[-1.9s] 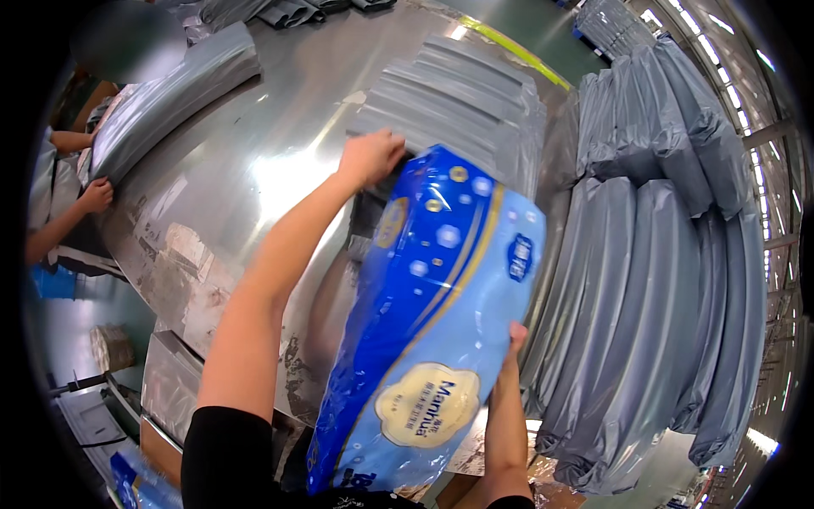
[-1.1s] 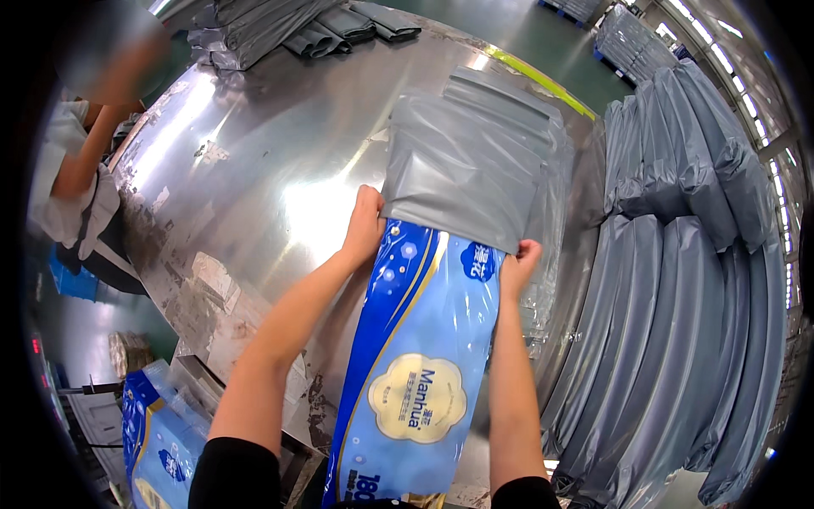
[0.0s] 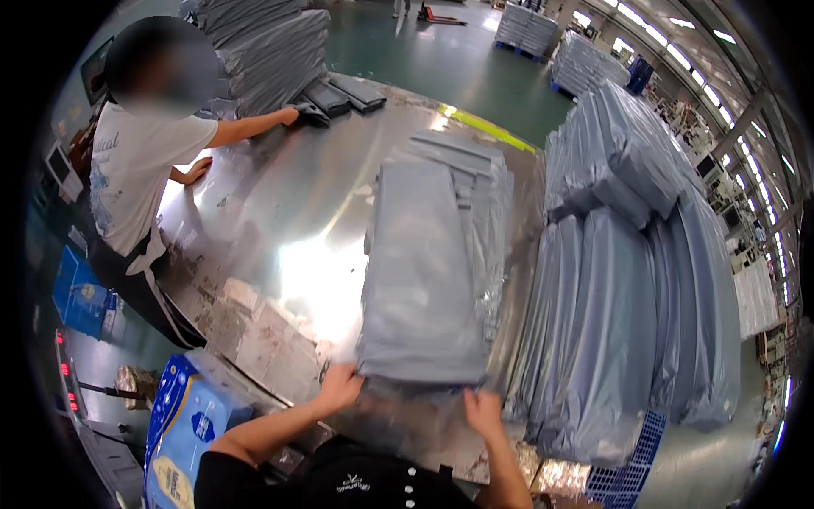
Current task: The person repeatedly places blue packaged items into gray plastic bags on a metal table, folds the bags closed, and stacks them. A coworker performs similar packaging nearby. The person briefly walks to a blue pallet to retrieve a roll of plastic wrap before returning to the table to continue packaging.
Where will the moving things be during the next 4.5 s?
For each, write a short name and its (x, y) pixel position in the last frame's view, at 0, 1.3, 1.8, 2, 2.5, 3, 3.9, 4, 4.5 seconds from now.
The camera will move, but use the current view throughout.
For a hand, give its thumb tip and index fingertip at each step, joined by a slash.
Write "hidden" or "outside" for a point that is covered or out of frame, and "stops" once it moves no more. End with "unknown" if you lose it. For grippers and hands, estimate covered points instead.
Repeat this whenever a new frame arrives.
gray plastic mailer bag: (420, 274) (422, 300) (422, 300) (424, 300) (425, 310) (426, 284) (510, 293) (595, 337) (636, 330)
left hand: (361, 374)/(356, 373) (362, 423)/(359, 420) (363, 429)/(354, 410) (366, 426)/(359, 408) (361, 418)/(375, 410) (355, 391)/(350, 388) (426, 429)/(429, 381) (468, 475)/(501, 424) (598, 410)/(608, 369)
right hand: (464, 394)/(471, 401) (363, 416)/(366, 414) (372, 421)/(375, 419) (368, 424)/(372, 422) (514, 483)/(508, 473) (476, 395)/(476, 390) (564, 441)/(590, 404) outside/(630, 466) (621, 467)/(622, 452)

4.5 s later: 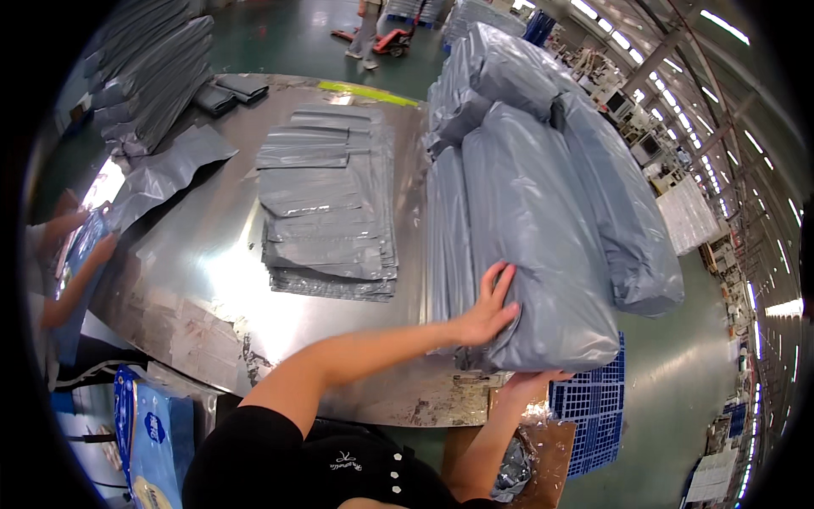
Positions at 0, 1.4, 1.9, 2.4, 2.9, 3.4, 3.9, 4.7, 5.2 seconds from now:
gray plastic mailer bag: (541, 235) (565, 235) stops
blue Manhua tissue pack: (153, 452) (153, 452) (153, 452) (153, 452) (132, 459) (193, 361) (437, 279) (369, 318) (340, 320)
gray plastic mailer bag: hidden (337, 220) (343, 219) (328, 233) (340, 212) (340, 212) (344, 216) (339, 205) (340, 187)
left hand: (510, 311)/(508, 269) (307, 217)/(281, 201) (268, 278)/(266, 281) (266, 290)/(257, 284) (119, 462)/(111, 466) (190, 377)/(186, 394) (311, 230)/(311, 216) (300, 237)/(299, 230) (280, 229)/(277, 221)
right hand: (568, 371)/(568, 358) (339, 216)/(350, 220) (402, 133)/(405, 135) (315, 269)/(303, 260) (263, 393)/(254, 385) (270, 337)/(278, 306) (445, 301)/(487, 253) (417, 306)/(405, 287) (389, 307)/(373, 308)

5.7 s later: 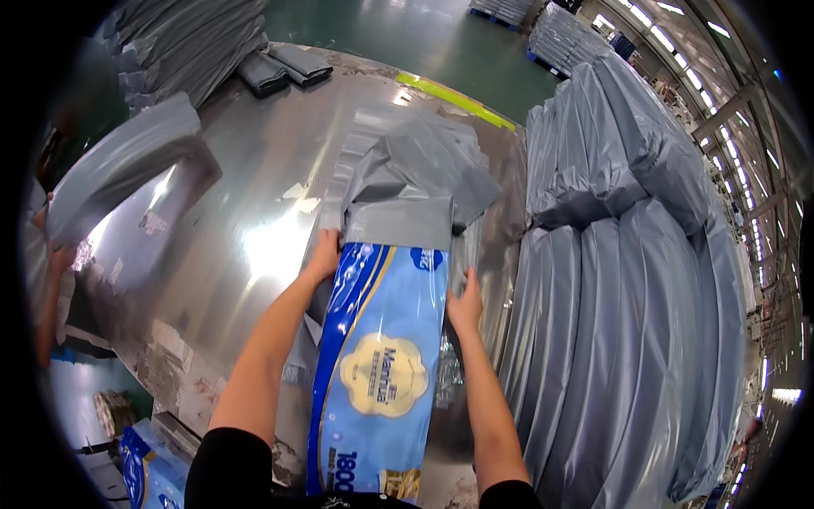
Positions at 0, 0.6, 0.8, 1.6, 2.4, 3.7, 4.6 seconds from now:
blue Manhua tissue pack: (379, 356) (365, 487) (314, 500) hidden hidden hidden hidden
gray plastic mailer bag: (410, 185) (389, 331) (390, 355) (406, 317) (389, 322) (389, 299) (586, 445)
left hand: (342, 247)/(337, 236) (302, 437)/(308, 429) (300, 477)/(302, 470) (335, 479)/(325, 480) (316, 472)/(309, 454) (301, 425)/(300, 419) outside
right hand: (459, 279)/(459, 272) (423, 462)/(418, 457) (410, 493)/(407, 488) (372, 444)/(379, 435) (316, 473)/(319, 468) (441, 434)/(439, 431) unknown

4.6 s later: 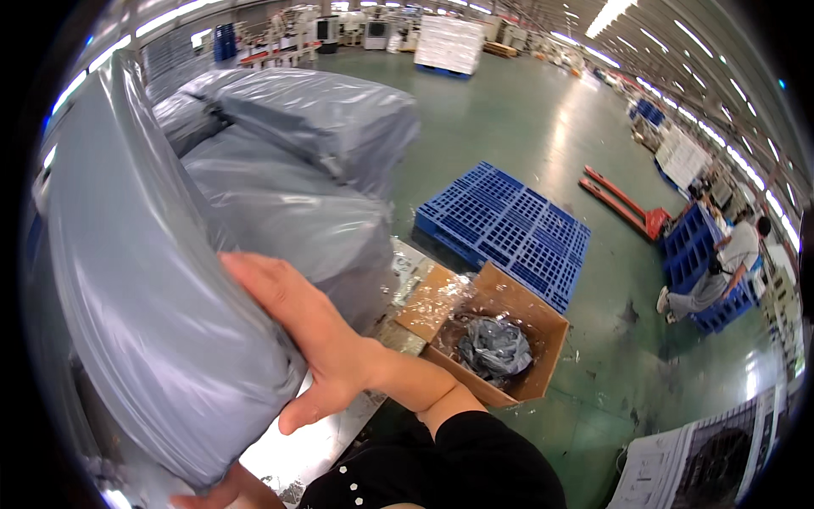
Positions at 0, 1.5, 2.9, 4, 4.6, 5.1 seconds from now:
roll of clear stretch wrap: hidden (592, 270) (490, 336) (654, 246) (646, 247) (654, 256)
left hand: (216, 461)/(174, 445) (602, 292)/(593, 279) (499, 338)/(496, 347) (640, 241)/(634, 229) (675, 230)/(675, 231) (656, 228)/(655, 226)
right hand: (276, 421)/(237, 263) (628, 314)/(625, 315) (638, 321)/(639, 323) (673, 212)/(673, 210) (677, 231)/(677, 235) (667, 223)/(667, 226)

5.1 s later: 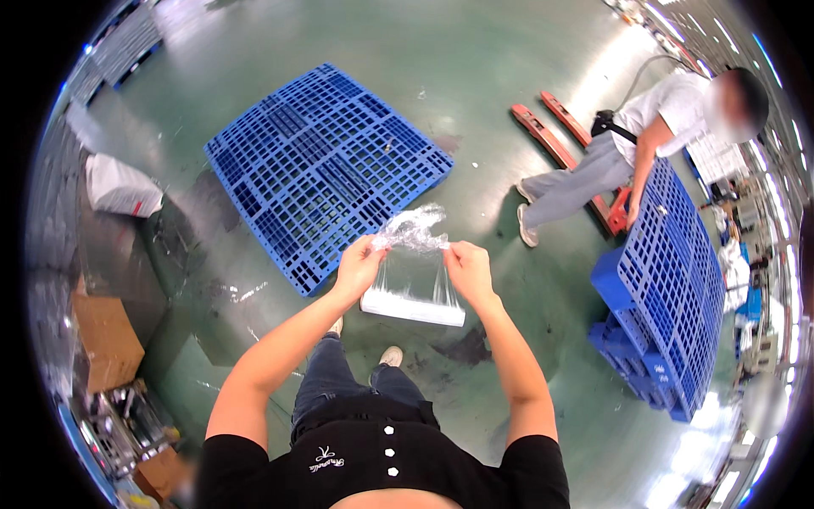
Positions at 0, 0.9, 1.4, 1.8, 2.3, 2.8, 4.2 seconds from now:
roll of clear stretch wrap: (413, 307) (348, 239) (364, 273) (354, 287) (370, 268) stops
left hand: (382, 249)/(387, 243) (316, 291)/(305, 285) (318, 290)/(306, 290) (318, 312)/(311, 312) (292, 339)/(284, 337) (276, 326)/(269, 325) (270, 370)/(269, 365)
right hand: (447, 248)/(451, 256) (299, 143)/(299, 138) (304, 201)/(314, 199) (297, 270)/(302, 272) (312, 279)/(309, 280) (307, 198)/(310, 184) (360, 311)/(369, 312)

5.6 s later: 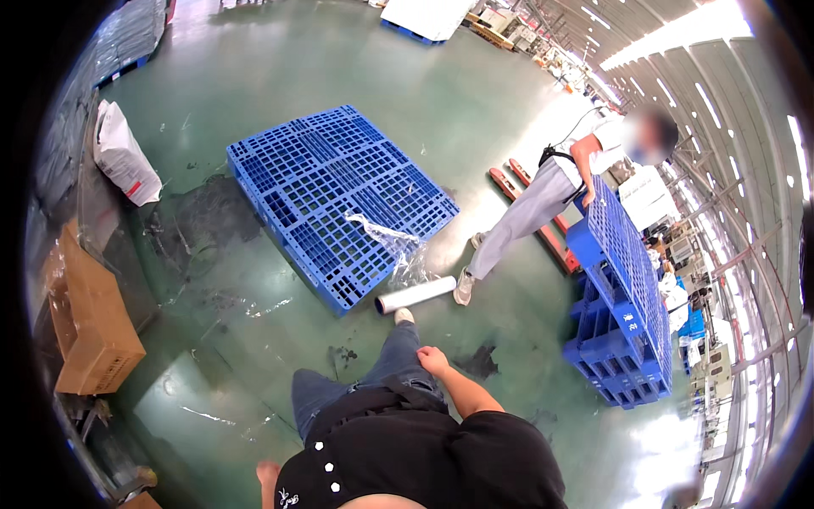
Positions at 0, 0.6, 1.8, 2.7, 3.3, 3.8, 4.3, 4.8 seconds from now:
left hand: (271, 456)/(272, 457) (302, 480)/(304, 482) outside unknown
right hand: (417, 354)/(417, 352) (410, 333)/(410, 336) (107, 450)/(108, 448) unknown

